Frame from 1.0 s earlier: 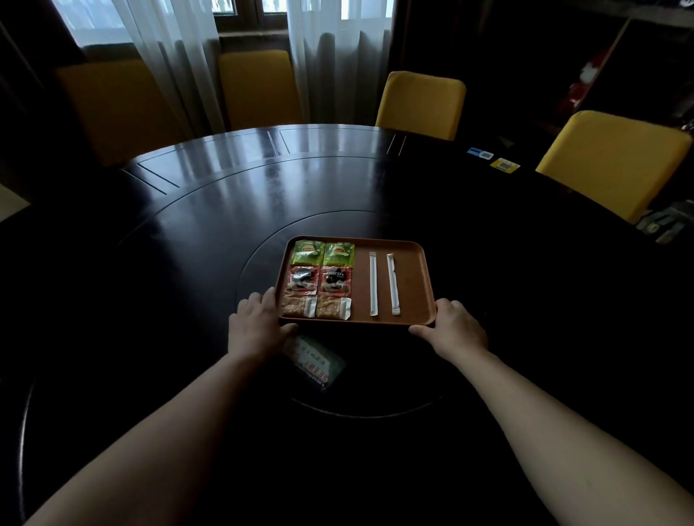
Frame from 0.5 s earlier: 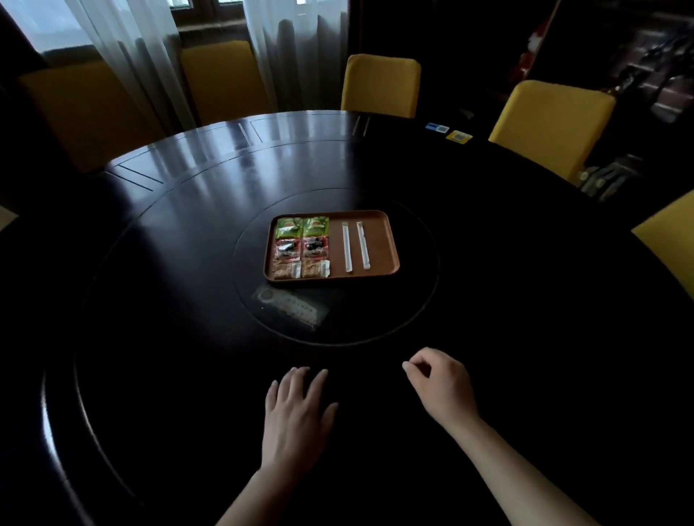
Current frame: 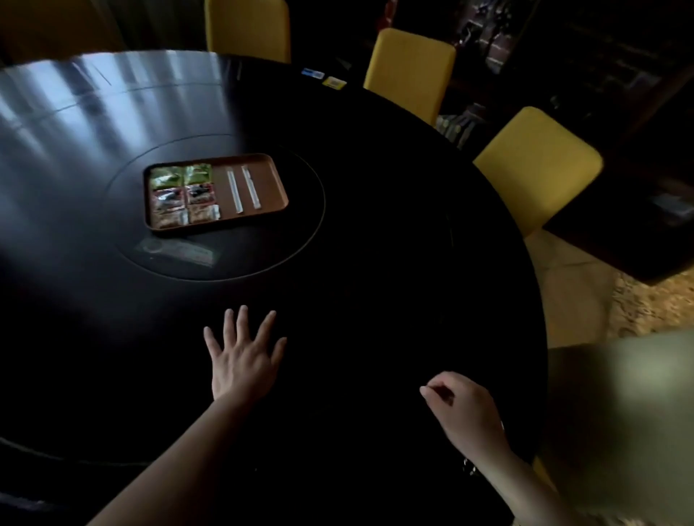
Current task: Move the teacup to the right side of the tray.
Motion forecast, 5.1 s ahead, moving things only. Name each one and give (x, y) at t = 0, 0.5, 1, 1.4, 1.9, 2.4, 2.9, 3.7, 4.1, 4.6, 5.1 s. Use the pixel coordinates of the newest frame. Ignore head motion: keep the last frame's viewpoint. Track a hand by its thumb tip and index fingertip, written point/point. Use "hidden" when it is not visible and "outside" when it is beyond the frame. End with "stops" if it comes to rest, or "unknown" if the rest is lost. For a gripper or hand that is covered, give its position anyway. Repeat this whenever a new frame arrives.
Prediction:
black teacup with white inside: hidden (479, 430) (482, 428) (491, 409) (481, 404) (489, 412) (499, 417) (414, 286) (343, 232) (301, 172) (299, 166)
left hand: (281, 339)/(267, 311) (281, 338)/(267, 311) (318, 350)/(311, 318) (318, 351)/(310, 319) (317, 352)/(312, 319) (316, 354)/(313, 320) (316, 353)/(312, 320) (259, 318)/(266, 307) (245, 271)/(225, 251) (245, 269)/(223, 249) (245, 247)/(224, 238)
right hand: (431, 388)/(431, 395) (470, 467)/(483, 477) (473, 452)/(481, 461) (510, 453)/(496, 459) (486, 448)/(482, 442) (494, 468)/(487, 453) (490, 456)/(495, 466) (421, 311)/(428, 316) (356, 250)/(360, 253) (311, 187)/(313, 195) (305, 181)/(309, 189)

